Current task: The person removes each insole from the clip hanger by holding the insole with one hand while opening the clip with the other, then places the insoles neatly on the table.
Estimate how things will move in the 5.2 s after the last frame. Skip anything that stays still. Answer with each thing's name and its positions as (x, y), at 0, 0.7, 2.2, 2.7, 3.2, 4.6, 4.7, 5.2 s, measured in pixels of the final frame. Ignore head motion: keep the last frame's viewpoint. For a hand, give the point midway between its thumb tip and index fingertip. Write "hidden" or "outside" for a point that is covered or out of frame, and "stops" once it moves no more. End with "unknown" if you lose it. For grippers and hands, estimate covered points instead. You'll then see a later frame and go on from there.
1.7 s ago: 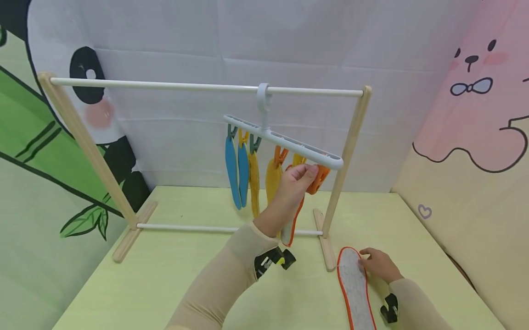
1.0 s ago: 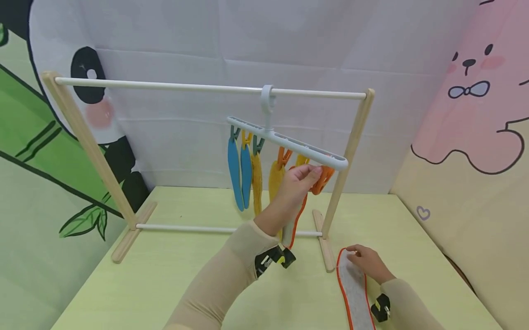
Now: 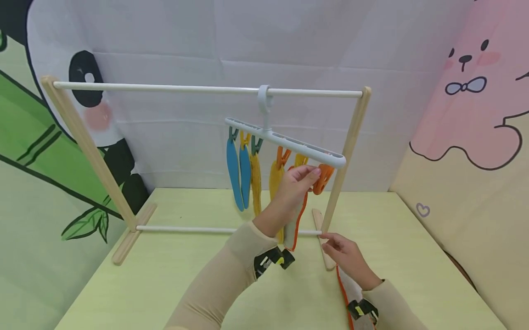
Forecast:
grey insole with orange trim: (294, 215) (294, 215) (294, 215) (296, 220) (299, 223) stops
left hand: (313, 174) (313, 173) (314, 174) (308, 170) (297, 165) stops
right hand: (311, 240) (299, 236) (290, 218) (293, 221) (297, 225) (298, 234) (299, 233) (296, 227)

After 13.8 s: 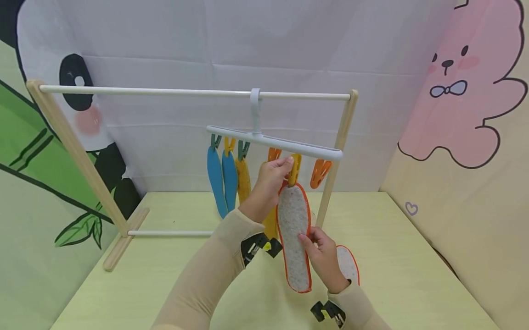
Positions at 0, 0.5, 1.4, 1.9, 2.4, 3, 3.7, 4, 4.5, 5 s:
grey insole with orange trim: (294, 237) (295, 237) (296, 242) (298, 242) (302, 242) (305, 242) (317, 247) (320, 251) (327, 257) (333, 260)
right hand: (292, 234) (293, 235) (293, 239) (295, 239) (298, 239) (301, 239) (312, 243) (317, 246) (321, 249) (327, 249)

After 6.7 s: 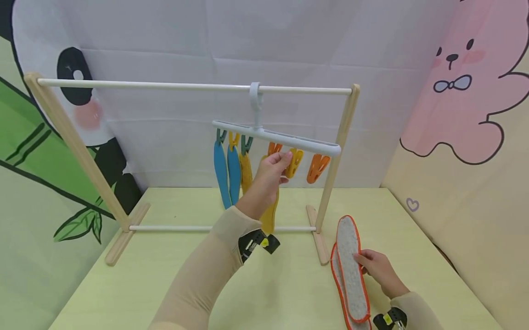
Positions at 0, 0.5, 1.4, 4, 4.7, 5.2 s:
grey insole with orange trim: (352, 268) (358, 270) (364, 276) hidden (360, 282) (360, 282)
left hand: (286, 156) (286, 157) (285, 157) (284, 156) (277, 156) (262, 148)
right hand: (345, 255) (355, 258) (360, 266) unknown

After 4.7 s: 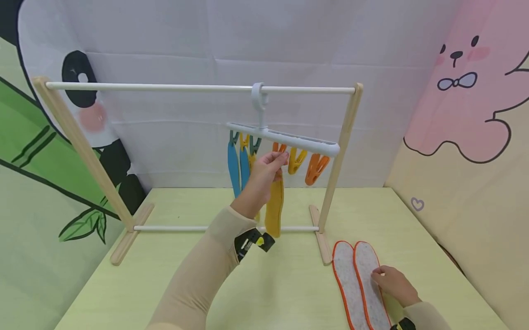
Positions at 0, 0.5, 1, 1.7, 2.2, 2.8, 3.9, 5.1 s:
yellow insole: (275, 202) (275, 202) (275, 202) (275, 202) (275, 202) (275, 202) (284, 212) (291, 209)
left hand: (280, 156) (265, 148) (272, 145) (274, 151) (272, 153) (274, 154) (277, 154) (280, 152)
right hand: (364, 274) (362, 273) (360, 270) (354, 267) (338, 262) (318, 253) (292, 236) (290, 215)

